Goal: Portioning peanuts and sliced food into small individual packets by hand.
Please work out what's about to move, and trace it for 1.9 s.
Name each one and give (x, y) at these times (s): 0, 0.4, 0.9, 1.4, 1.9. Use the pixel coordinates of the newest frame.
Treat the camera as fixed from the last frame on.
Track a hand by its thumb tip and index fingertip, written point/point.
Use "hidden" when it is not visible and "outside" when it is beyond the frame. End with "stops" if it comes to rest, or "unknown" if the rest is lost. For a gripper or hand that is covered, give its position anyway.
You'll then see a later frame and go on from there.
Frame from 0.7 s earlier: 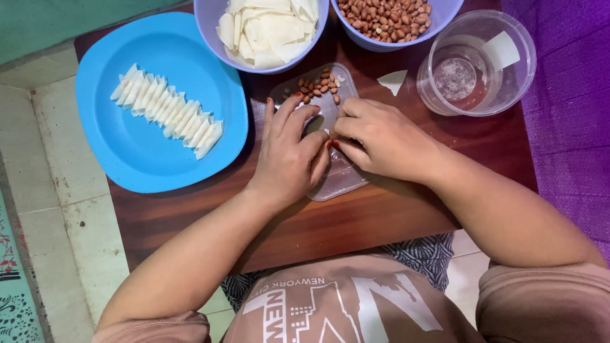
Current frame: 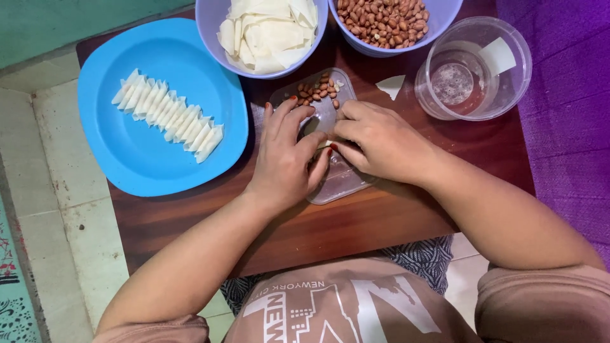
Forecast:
small white rolled wrapper: (326, 144) (327, 144) (323, 149) (321, 158) (320, 154)
left hand: (329, 146)/(324, 136) (327, 144)/(321, 139) (333, 155)/(323, 147) (333, 162)/(325, 152) (330, 162)/(324, 149)
right hand: (339, 143)/(343, 140) (338, 147)/(342, 140) (338, 153)/(339, 146) (335, 165)/(338, 164) (336, 158)/(331, 163)

